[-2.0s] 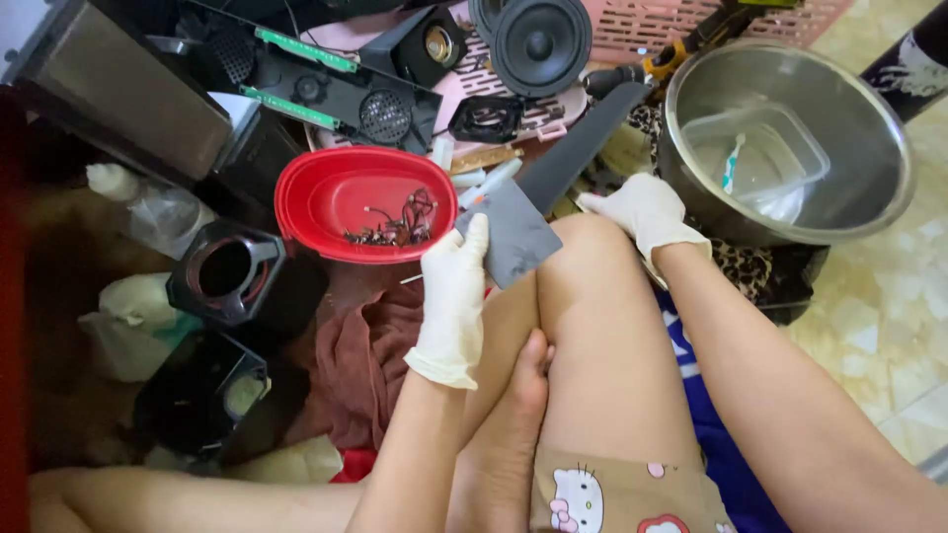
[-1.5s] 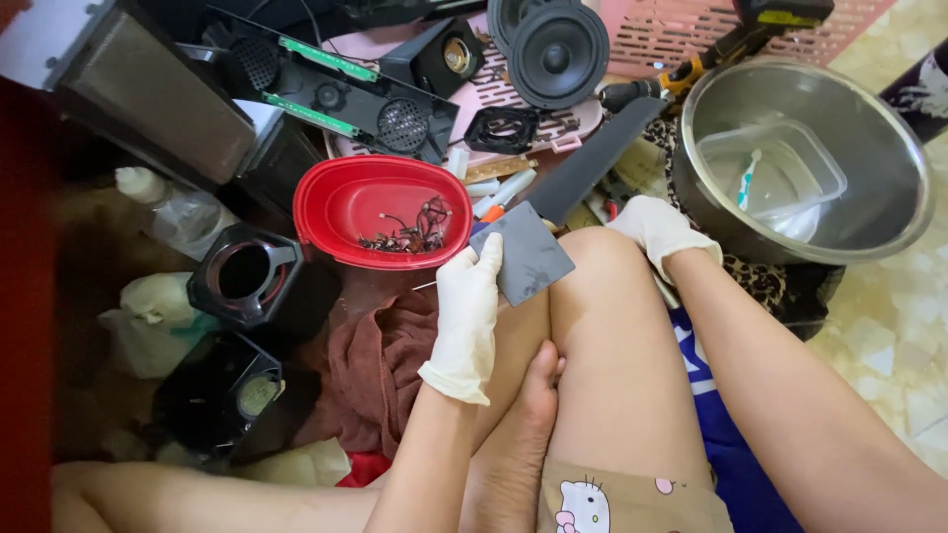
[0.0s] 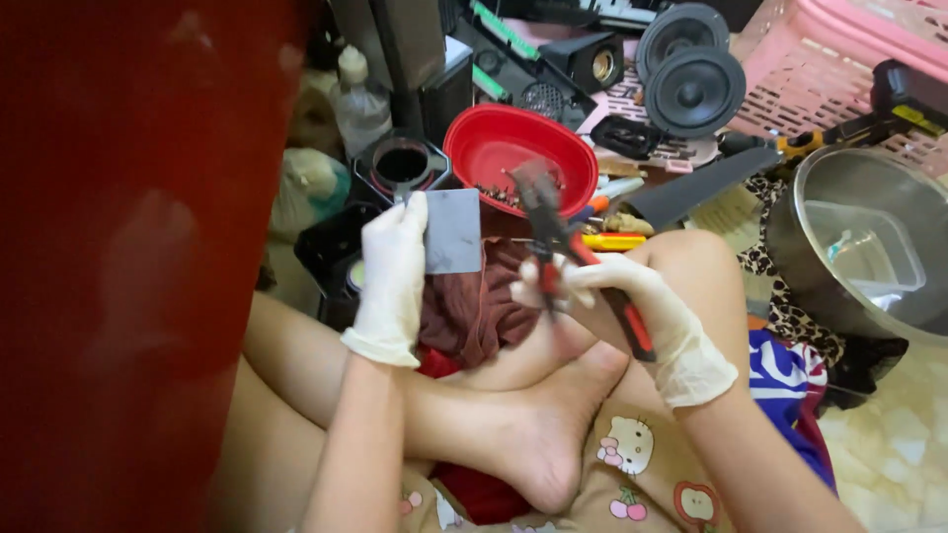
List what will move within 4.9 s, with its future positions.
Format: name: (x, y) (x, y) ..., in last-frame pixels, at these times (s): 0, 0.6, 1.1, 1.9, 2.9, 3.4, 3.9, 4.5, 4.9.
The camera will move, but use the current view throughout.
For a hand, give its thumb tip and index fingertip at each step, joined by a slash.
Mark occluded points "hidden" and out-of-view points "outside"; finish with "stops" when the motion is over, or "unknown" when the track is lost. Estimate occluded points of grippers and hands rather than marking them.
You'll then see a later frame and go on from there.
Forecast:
gray square plate: (450, 231) (455, 254) (516, 212) (542, 207) (541, 211) (553, 263) (522, 295) (555, 226) (554, 224)
red and black long-nose pliers: (563, 249) (546, 307) (580, 283) (596, 289) (605, 282) (658, 304) (621, 319) (631, 288) (631, 284)
black octagonal speaker casing: (335, 264) (335, 264) (335, 264) (399, 302) (445, 286) (467, 275) (457, 278) (474, 272) (473, 270)
left hand: (418, 194)/(430, 198) (442, 208)/(444, 216) (351, 208)/(325, 196) (384, 315)/(371, 242) (438, 344)/(431, 228) (461, 318)/(461, 223) (445, 322)/(457, 224) (492, 310)/(460, 222) (523, 318)/(447, 219)
right hand: (555, 268)/(561, 285) (534, 344)/(568, 356) (562, 298)/(569, 314) (583, 305)/(590, 323) (595, 298)/(611, 316) (665, 330)/(691, 341) (626, 345)/(661, 355) (637, 303)/(618, 317) (632, 304)/(628, 317)

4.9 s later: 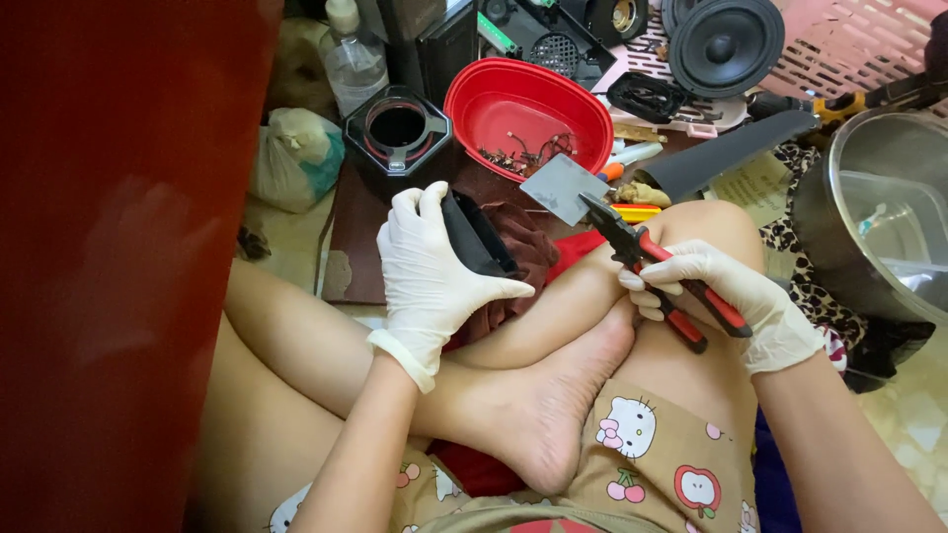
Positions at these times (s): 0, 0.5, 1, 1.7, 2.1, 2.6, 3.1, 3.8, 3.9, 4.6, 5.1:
gray square plate: (563, 188) (574, 179) (607, 168) (596, 170) (599, 167) (602, 163) (596, 168) (582, 183) stops
red and black long-nose pliers: (646, 253) (652, 253) (678, 246) (672, 250) (671, 247) (674, 245) (668, 247) (654, 255) stops
black octagonal speaker casing: (474, 240) (443, 223) (511, 244) (500, 249) (526, 231) (528, 228) (532, 226) (525, 242) (525, 239) (520, 246) (469, 249)
left hand: (526, 291)/(443, 185) (472, 275)/(373, 151) (519, 255)/(452, 212) (486, 220)/(481, 195) (477, 205)/(454, 213) (520, 268)/(476, 209) (505, 281)/(491, 193) (520, 301)/(500, 179) (523, 297)/(501, 175) (521, 314)/(498, 185) (490, 303)/(458, 206)
right hand: (646, 275)/(641, 288) (661, 266)/(694, 282) (679, 263)/(708, 287) (667, 268)/(693, 286) (665, 263)/(691, 286) (679, 261)/(707, 286) (673, 259)/(699, 282) (650, 269)/(676, 288) (644, 267)/(673, 289) (651, 272)/(679, 291) (649, 270)/(679, 294)

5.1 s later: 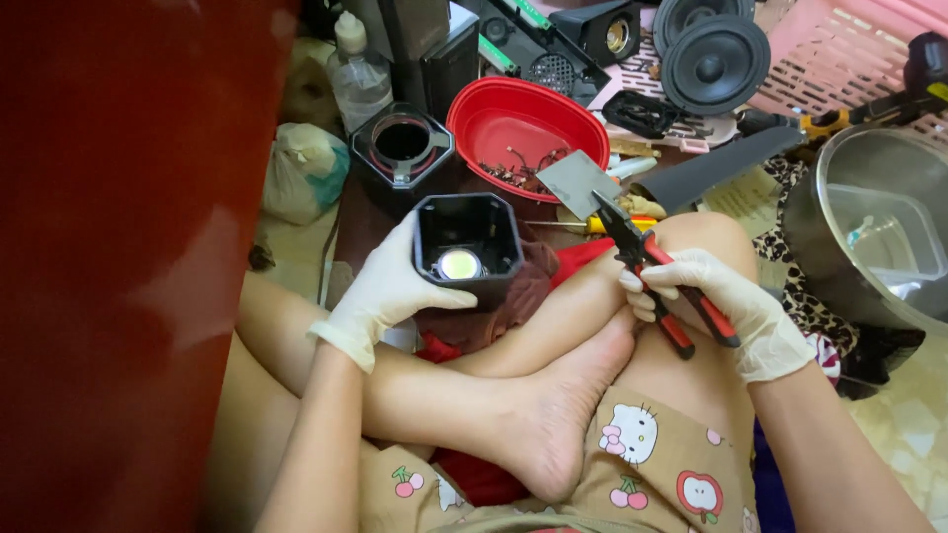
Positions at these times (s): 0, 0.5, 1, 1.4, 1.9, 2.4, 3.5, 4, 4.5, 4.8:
gray square plate: (578, 184) (538, 194) (544, 182) (521, 162) (535, 129) (522, 145) (523, 110) (593, 123) (617, 140) (622, 128)
red and black long-nose pliers: (649, 256) (609, 272) (603, 268) (570, 252) (577, 232) (567, 240) (566, 219) (599, 230) (607, 243) (614, 235)
black octagonal speaker casing: (467, 249) (446, 250) (441, 242) (441, 242) (441, 242) (441, 242) (441, 242) (441, 242) (455, 249) (505, 238)
left hand: (487, 305)/(455, 210) (456, 292)/(394, 208) (437, 208)/(375, 161) (534, 208)/(515, 200) (565, 194)/(564, 216) (608, 225)/(580, 242) (616, 206)/(581, 200) (368, 273)/(353, 215) (449, 312)/(403, 199) (506, 314)/(447, 184)
right hand: (642, 273)/(671, 296) (600, 289)/(611, 305) (594, 279)/(599, 296) (548, 266)/(565, 288) (548, 261)/(564, 282) (555, 279)/(563, 293) (543, 252)/(557, 259) (553, 251)/(566, 255) (569, 259)/(565, 263) (572, 250)/(570, 255)

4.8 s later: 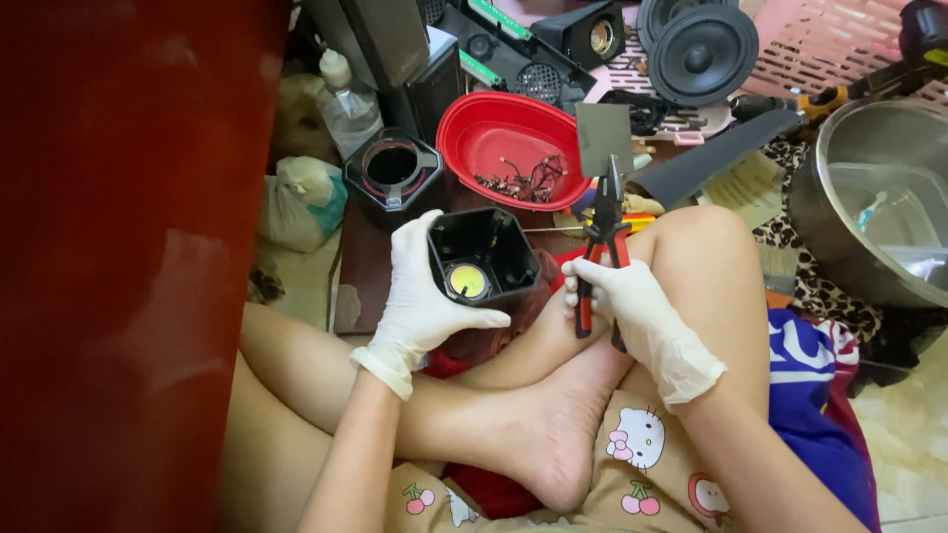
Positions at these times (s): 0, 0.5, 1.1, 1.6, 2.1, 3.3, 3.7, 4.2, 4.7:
gray square plate: (604, 139) (538, 183) (515, 279) (517, 283) (512, 287) (482, 297) (479, 301) (475, 302) (489, 305)
red and black long-nose pliers: (607, 243) (639, 218) (604, 257) (605, 258) (597, 262) (551, 280) (547, 289) (540, 291) (557, 293)
black octagonal speaker casing: (481, 264) (456, 277) (429, 289) (430, 289) (430, 289) (424, 286) (417, 278) (404, 279) (430, 292)
left hand: (506, 329)/(439, 208) (468, 329)/(439, 216) (462, 336)/(442, 238) (464, 340)/(443, 236) (465, 346)/(445, 236) (462, 344)/(446, 237) (461, 344)/(445, 236) (456, 347)/(440, 241) (460, 353)/(463, 238)
right hand: (567, 261)/(566, 265) (634, 259)/(659, 272) (629, 274)/(656, 279) (641, 273)/(665, 270) (626, 275)/(647, 274) (588, 280)/(601, 262) (589, 283)/(592, 272) (588, 273)/(587, 278) (609, 261)/(616, 284)

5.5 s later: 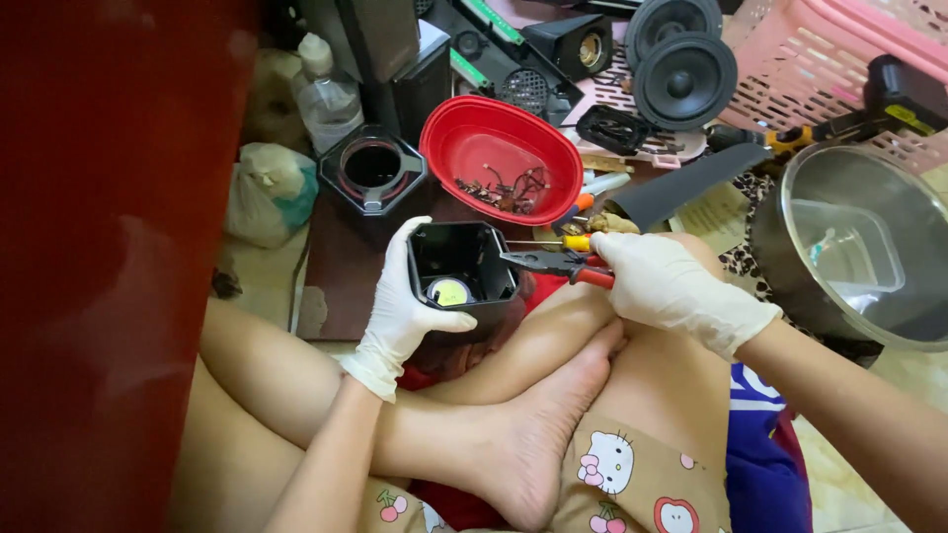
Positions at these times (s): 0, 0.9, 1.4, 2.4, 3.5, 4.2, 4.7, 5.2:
red and black long-nose pliers: (584, 268) (586, 279) (705, 201) hidden (714, 274) stops
black octagonal speaker casing: (462, 277) (469, 282) (496, 268) (470, 265) (471, 276) (475, 269) stops
left hand: (483, 331)/(430, 222) (486, 345)/(439, 226) (493, 316)/(473, 209) (488, 323)/(442, 211) (506, 335)/(447, 230) (510, 328)/(451, 221) (510, 325)/(455, 214) (512, 320)/(448, 214)
right hand: (609, 290)/(603, 260) (609, 298)/(599, 279) (691, 233)/(711, 229) (725, 254)/(737, 257) (459, 300)/(499, 230) (461, 279)/(502, 241) (459, 253)/(500, 237) (454, 280)/(495, 237)

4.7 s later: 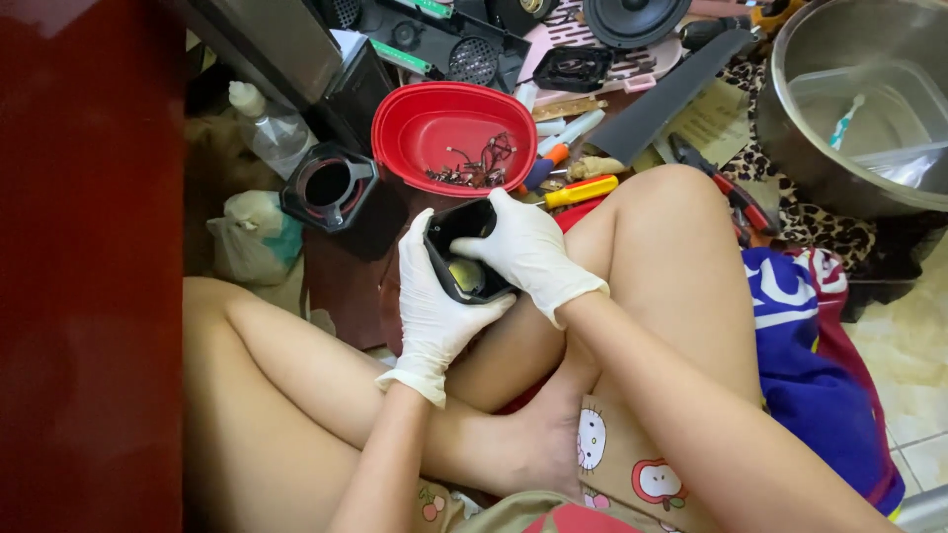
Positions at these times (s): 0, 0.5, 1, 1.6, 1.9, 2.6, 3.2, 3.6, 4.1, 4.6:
black octagonal speaker casing: (467, 255) (466, 254) (461, 252) (464, 252) (466, 250) (438, 266) (486, 297) (460, 260) stops
left hand: (515, 307)/(430, 213) (516, 301)/(423, 215) (516, 295)/(415, 219) (515, 292)/(414, 222) (518, 292)/(419, 217) (484, 282)/(376, 239) (420, 247)/(430, 233) (372, 279)/(435, 248) (387, 275)/(447, 241) (376, 276)/(424, 249)
right hand: (449, 248)/(488, 220) (453, 275)/(485, 221) (446, 269)/(476, 221) (448, 246)/(475, 219) (449, 238)/(472, 217) (553, 147)/(509, 174) (558, 146)/(511, 171) (550, 149)/(512, 171) (547, 151)/(513, 170) (500, 205)/(473, 206)

